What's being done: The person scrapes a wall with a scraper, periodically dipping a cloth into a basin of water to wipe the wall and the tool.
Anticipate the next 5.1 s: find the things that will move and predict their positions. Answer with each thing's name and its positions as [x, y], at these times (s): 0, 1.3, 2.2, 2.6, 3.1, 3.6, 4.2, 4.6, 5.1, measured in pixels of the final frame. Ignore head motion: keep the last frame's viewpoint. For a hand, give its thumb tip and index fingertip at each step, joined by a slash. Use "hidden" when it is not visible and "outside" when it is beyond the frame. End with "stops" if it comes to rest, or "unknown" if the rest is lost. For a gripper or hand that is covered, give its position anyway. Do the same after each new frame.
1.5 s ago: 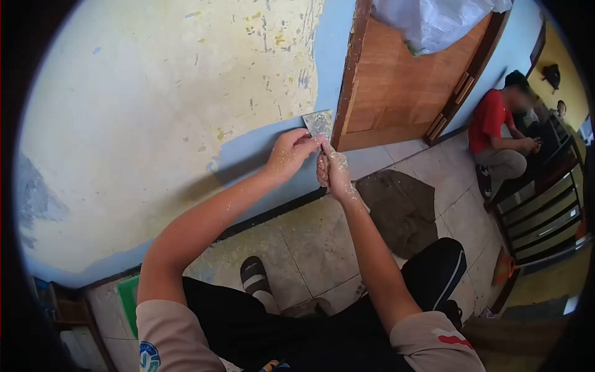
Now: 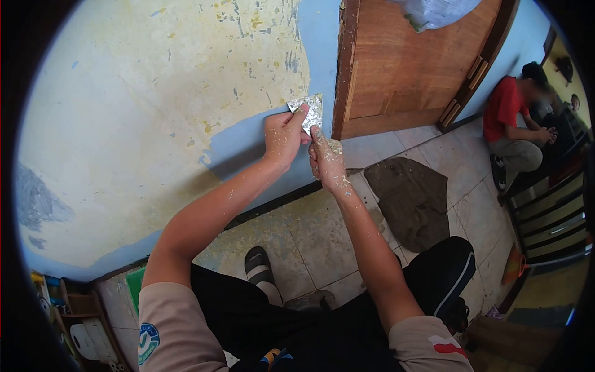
metal paint scraper: [311, 121] [316, 102] [311, 111] [309, 118] [309, 115] stops
left hand: [307, 106]/[310, 128] [308, 89]/[311, 112] [305, 99]/[310, 119] [307, 106]/[309, 126] [305, 103]/[307, 121] [302, 104]/[305, 121] [302, 106]/[302, 126] [303, 104]/[303, 124] [303, 101]/[300, 121]
right hand: [314, 127]/[317, 155] [320, 108]/[323, 141] [316, 116]/[320, 147] [315, 123]/[321, 153] [313, 120]/[316, 152] [311, 117]/[316, 149] [309, 123]/[311, 155] [310, 121]/[311, 153] [308, 117]/[307, 150]

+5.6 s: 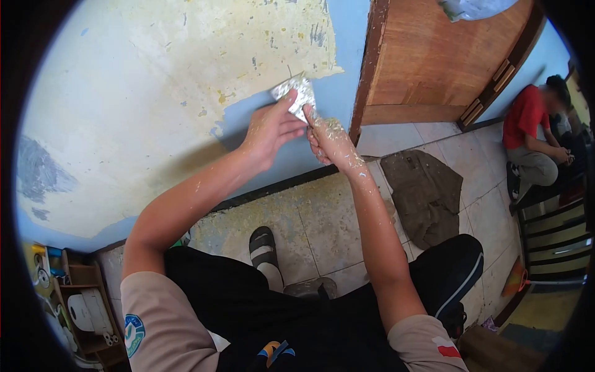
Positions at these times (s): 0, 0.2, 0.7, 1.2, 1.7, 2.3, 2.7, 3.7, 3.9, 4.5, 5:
metal paint scraper: [301, 102] [286, 146] [290, 213] [289, 214] [286, 213] [282, 206] [249, 212] [277, 206] [271, 211] [276, 222] [305, 208]
small dark wet cloth: hidden hidden [168, 267] [178, 272] [177, 276] [152, 272] [228, 209] [261, 207] [275, 203] [252, 202] [159, 249]
left hand: [294, 93]/[301, 108] [248, 189]/[251, 190] [171, 263]/[164, 259] [180, 270]/[174, 268] [168, 268]/[173, 271] [141, 268]/[146, 267] [228, 206]/[226, 200] [255, 192]/[264, 193] [259, 190]/[276, 193] [243, 190]/[257, 189] [147, 238]/[150, 240]
right hand: [307, 106]/[320, 141] [291, 156]/[316, 170] [295, 218]/[310, 215] [293, 220]/[310, 218] [289, 218]/[307, 218] [287, 216]/[295, 218] [252, 234]/[256, 228] [282, 231]/[291, 227] [277, 235]/[286, 230] [287, 245]/[297, 241] [307, 224]/[319, 219]

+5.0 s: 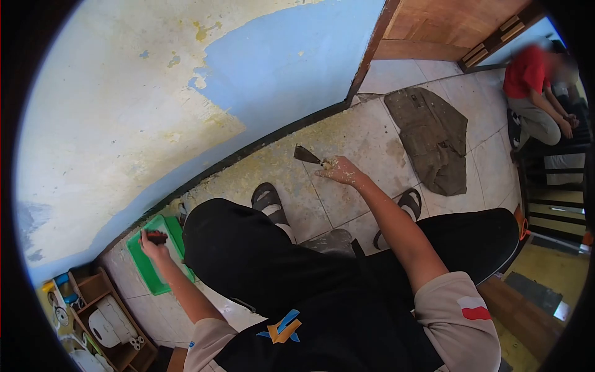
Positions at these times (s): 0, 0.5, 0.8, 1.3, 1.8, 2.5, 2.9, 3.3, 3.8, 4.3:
metal paint scraper: [311, 157] [290, 143] [336, 41] [373, 32] [364, 27] [364, 27] [363, 23] [365, 20] outside [363, 26]
small dark wet cloth: [156, 237] [165, 250] stops
left hand: [141, 229]/[144, 231] [148, 204]/[149, 191] [246, 105]/[260, 63] [370, 16]/[370, 34] [357, 10]/[358, 34] [356, 8]/[352, 38] [354, 3]/[352, 32] outside/[356, 29] outside/[365, 3] [359, 4]/[355, 34]
right hand: [315, 174]/[327, 167] [297, 149]/[307, 163] [349, 51]/[337, 85] [381, 44]/[378, 77] [370, 38]/[367, 71] [371, 38]/[371, 74] [370, 32]/[371, 68] [373, 28]/[373, 64] [388, 1]/[381, 42] [367, 40]/[364, 74]

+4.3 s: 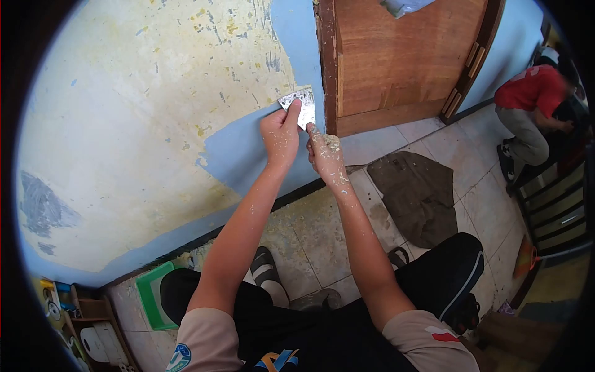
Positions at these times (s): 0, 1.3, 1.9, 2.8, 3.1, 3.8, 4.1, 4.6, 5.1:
metal paint scraper: [305, 115] [297, 101] [294, 113] [293, 101] [293, 99] [293, 94] [288, 82] [294, 96] [293, 101]
left hand: [297, 100]/[301, 123] [287, 87]/[292, 111] [285, 97]/[289, 115] [286, 84]/[292, 104] [288, 81]/[292, 104] [287, 79]/[290, 103] [282, 68]/[285, 92] [288, 79]/[289, 101] [288, 81]/[290, 106]
right hand: [310, 125]/[312, 152] [301, 107]/[306, 135] [295, 119]/[300, 148] [297, 105]/[304, 139] [295, 103]/[304, 138] [295, 99]/[306, 134] [292, 87]/[303, 125] [294, 99]/[306, 135] [296, 102]/[306, 137]

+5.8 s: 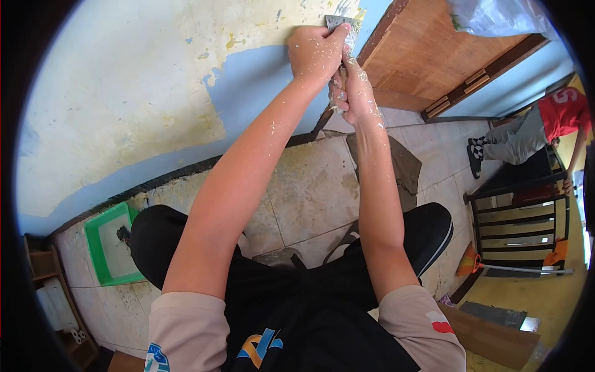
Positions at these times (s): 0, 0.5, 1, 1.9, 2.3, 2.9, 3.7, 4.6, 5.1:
metal paint scraper: [345, 42] [352, 31] [351, 31] [360, 33] [353, 34] [362, 41] [377, 42] [377, 42] [382, 38]
left hand: [352, 28]/[341, 47] [356, 19]/[344, 42] [354, 13]/[339, 38] [366, 19]/[363, 31] [349, 24]/[354, 39] [362, 28]/[367, 42] [372, 22]/[379, 45] [374, 24]/[374, 46] [380, 23]/[380, 43]
right hand: [348, 45]/[343, 79] [356, 36]/[351, 72] [356, 32]/[350, 65] [371, 34]/[373, 77] [359, 35]/[354, 75] [369, 48]/[354, 81] [379, 50]/[371, 79] [379, 52]/[372, 79] [382, 48]/[375, 72]

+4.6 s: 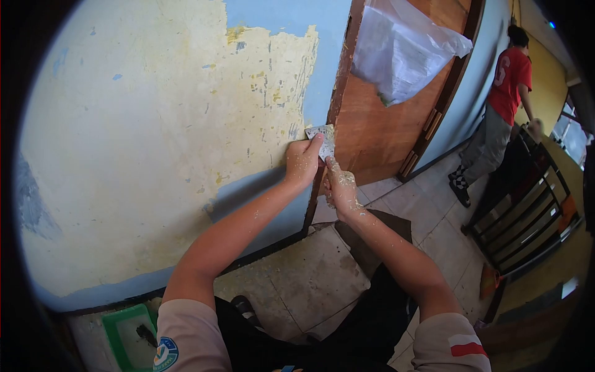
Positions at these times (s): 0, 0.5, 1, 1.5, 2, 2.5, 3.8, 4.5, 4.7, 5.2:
metal paint scraper: [325, 149] [328, 144] [320, 140] [315, 138] [292, 138] [275, 130] [234, 193] [226, 171] [248, 144] [232, 114]
left hand: [320, 134]/[325, 151] [323, 132]/[328, 148] [317, 136]/[319, 152] [313, 134]/[315, 151] [288, 127]/[297, 147] [273, 119]/[281, 140] [251, 263]/[248, 263] [263, 261]/[265, 252] [275, 257]/[278, 247] [225, 139]/[241, 112]
right hand: [328, 158]/[330, 182] [330, 153]/[330, 175] [321, 150]/[318, 174] [315, 148]/[314, 172] [295, 150]/[297, 180] [278, 141]/[279, 167] [250, 199]/[287, 209] [244, 181]/[287, 189] [264, 156]/[296, 180] [251, 127]/[250, 171]

